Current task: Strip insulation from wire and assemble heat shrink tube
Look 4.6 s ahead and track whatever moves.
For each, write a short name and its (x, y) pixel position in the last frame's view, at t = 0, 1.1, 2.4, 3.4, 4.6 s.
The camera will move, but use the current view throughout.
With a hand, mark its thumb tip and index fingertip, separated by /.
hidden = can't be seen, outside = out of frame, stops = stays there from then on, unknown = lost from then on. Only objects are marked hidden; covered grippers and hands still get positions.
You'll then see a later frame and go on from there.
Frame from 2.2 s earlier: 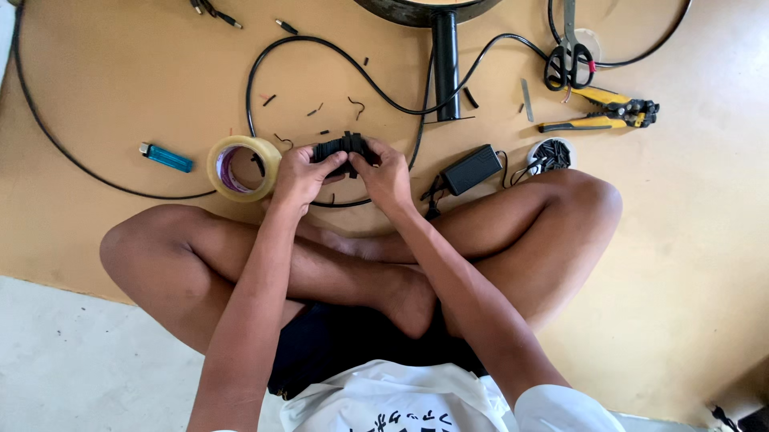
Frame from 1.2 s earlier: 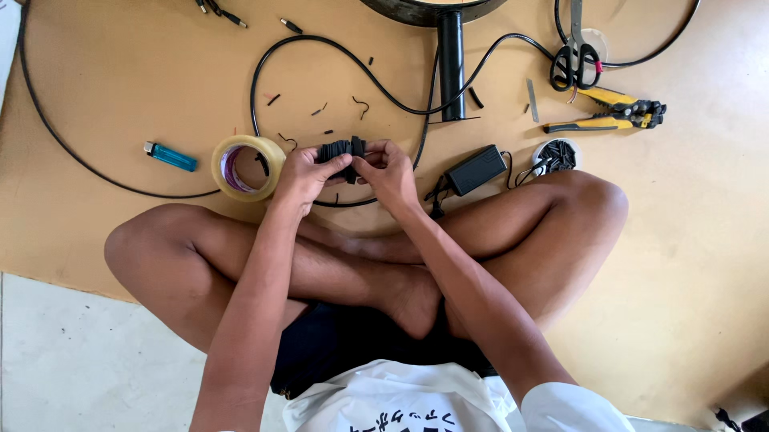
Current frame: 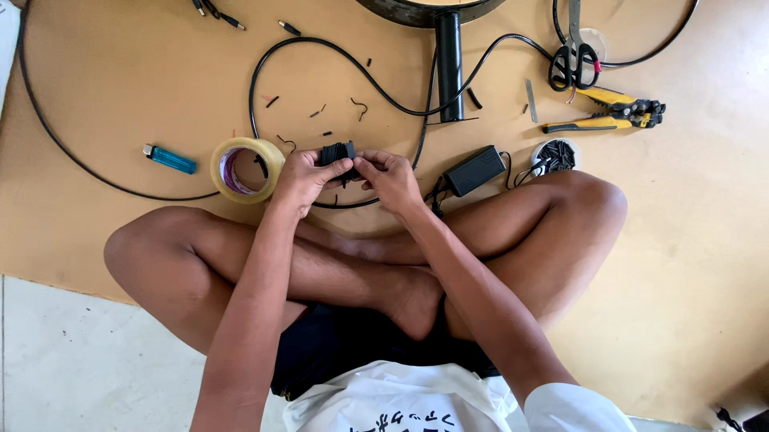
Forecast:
left hand: (354, 159)/(349, 157) (352, 156)/(351, 158) (355, 156)/(353, 156) (356, 163)/(355, 164) (356, 169)/(357, 170)
right hand: (356, 161)/(355, 155) (354, 165)/(346, 161) (352, 167)/(350, 142) (343, 198)/(351, 136) (342, 199)/(351, 136)

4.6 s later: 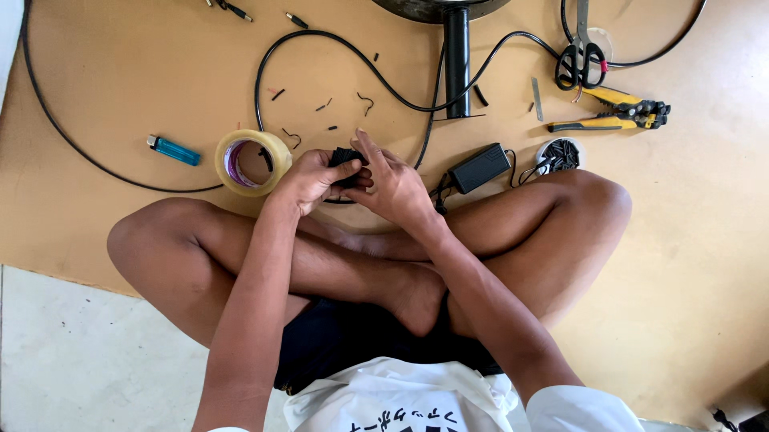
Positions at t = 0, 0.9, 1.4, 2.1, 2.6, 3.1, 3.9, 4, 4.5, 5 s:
bundle of black heat shrink tubes: (347, 164) (348, 168) (356, 193) (360, 196) (368, 192) (362, 188) (363, 187) (362, 184) (366, 177) (368, 181)
left hand: (362, 164)/(363, 165) (371, 172)/(359, 177) (359, 225)/(386, 190) (374, 219)/(369, 203) (371, 193)/(371, 204) (375, 208)/(374, 205) (373, 188)/(373, 194) (374, 199)/(373, 195) (367, 195)/(366, 181) (370, 183)/(369, 179)
right hand: (347, 194)/(358, 130) (345, 211)/(347, 139) (365, 208)/(346, 176) (370, 209)/(362, 190) (377, 201)/(365, 176) (378, 202)/(359, 177) (374, 196)/(361, 175) (375, 195)/(362, 172) (381, 187)/(371, 160) (377, 191)/(371, 170)

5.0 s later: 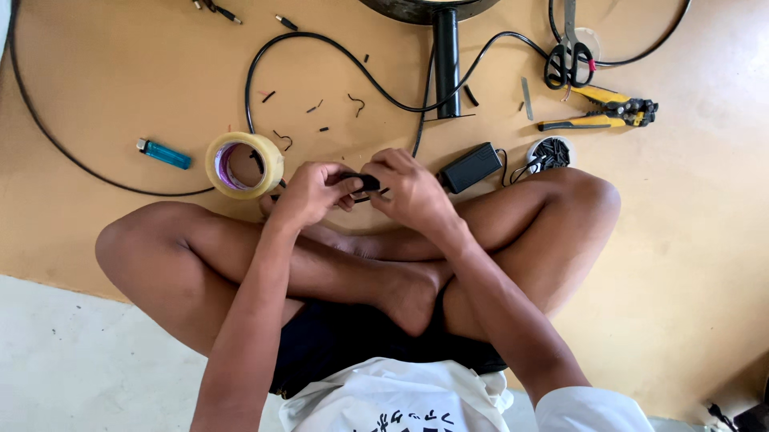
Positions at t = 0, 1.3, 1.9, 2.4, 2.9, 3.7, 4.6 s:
bundle of black heat shrink tubes: (359, 182) (558, 147) (574, 132) (595, 60) (654, 3) outside (608, 33)
black-handled scissors: (570, 50) (570, 50) (570, 50) (580, 39) outside outside outside
left hand: (362, 184)/(361, 181) (355, 174)/(355, 168) (356, 178)/(354, 169) (356, 170)/(352, 167) (357, 164)/(356, 163) stops
right hand: (369, 193)/(363, 171) (558, 157)/(566, 148) (568, 139)/(584, 123) (579, 79)/(581, 80) (636, 10)/(631, 16) (623, 14)/(626, 7) (605, 43)/(615, 34)

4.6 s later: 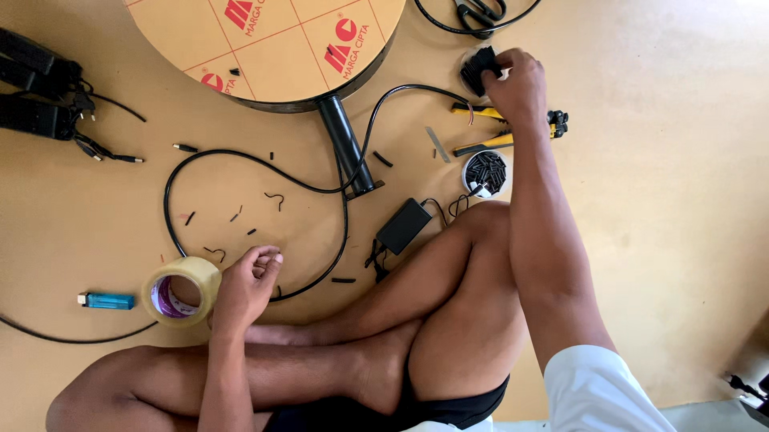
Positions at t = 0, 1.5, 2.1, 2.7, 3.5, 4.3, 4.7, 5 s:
bundle of black heat shrink tubes: (481, 68) (492, 70) (490, 72) (489, 80) stops
black cable with stripped end: (209, 151) (209, 151) (209, 151) (209, 151) (202, 150) (200, 164) (191, 161) (190, 165)
left hand: (278, 258)/(279, 254) (274, 260)/(272, 256) (273, 262)/(272, 259) (276, 262)/(275, 260) (343, 210)/(337, 205) (280, 271)/(307, 265) (293, 279)/(302, 262) (310, 300)/(309, 265)
right hand: (487, 73)/(494, 60) (483, 93)/(488, 86) (492, 87)/(486, 85) (508, 78)/(506, 77) (383, 180)/(378, 177) (322, 287)/(322, 288) (290, 312)/(291, 306) (274, 317)/(285, 311)

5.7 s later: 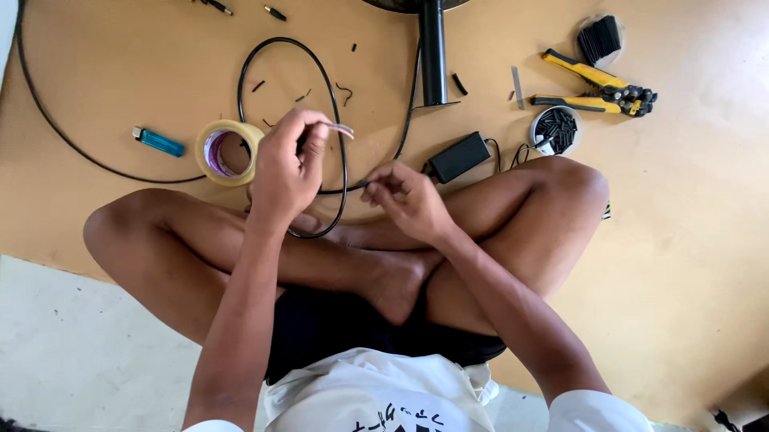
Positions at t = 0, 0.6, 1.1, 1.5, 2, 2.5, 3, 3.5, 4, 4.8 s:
single black heat shrink tube: (365, 185) (370, 169) (368, 169) (374, 170) (376, 174) (379, 163) (375, 165) (373, 164) (374, 168) (377, 168)
left hand: (325, 126)/(331, 126) (362, 176)/(364, 158) (359, 173)/(362, 163) (357, 174)/(361, 166) (362, 185)/(363, 160) (337, 149)/(343, 165) (344, 149)/(352, 162) (348, 157)/(354, 172) (343, 172)/(356, 167) (353, 179)/(363, 163)
right hand: (370, 189)/(366, 181) (377, 168)/(371, 164) (372, 167)/(368, 166) (362, 176)/(355, 163) (373, 173)/(365, 168) (376, 165)/(373, 156) (371, 169)/(373, 161) (370, 170)/(372, 159) (368, 171)/(362, 160) (378, 171)/(370, 166)

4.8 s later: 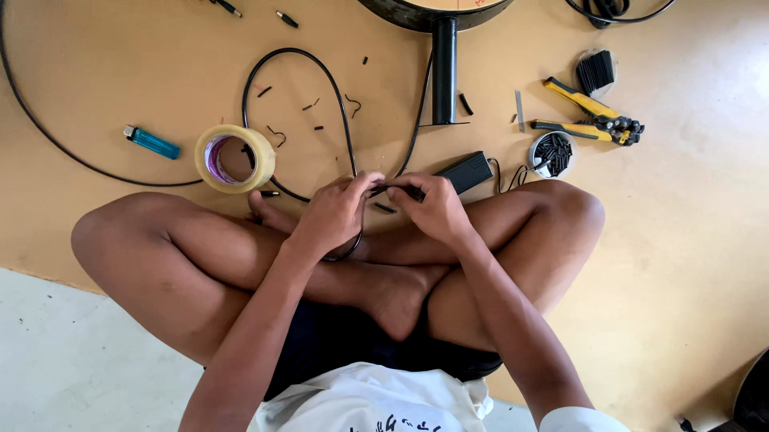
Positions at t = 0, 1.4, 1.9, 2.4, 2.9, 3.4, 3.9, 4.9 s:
black cable with stripped end: (290, 50) (295, 52) (296, 51) (297, 51) (298, 51) (296, 51) (307, 50) (299, 55)
yellow and black wire stripper: (596, 120) (596, 120) (596, 120) (596, 120) (596, 120) (596, 120) (596, 120) (615, 128)
single black heat shrink tube: (390, 185) (390, 186) (380, 183) (382, 190) (384, 194) (374, 184) stops
left hand: (366, 194)/(378, 179) (368, 190)/(370, 181) (357, 195)/(367, 169) (365, 208)/(378, 174) (368, 213)/(380, 180) (376, 183)/(382, 175) stops
right hand: (391, 187)/(383, 182) (389, 185)/(381, 180) (393, 188)/(390, 177) (385, 192)/(381, 183) (377, 198)/(373, 190) (436, 156)/(434, 142) (606, 120)/(597, 146) (610, 116)/(610, 131)

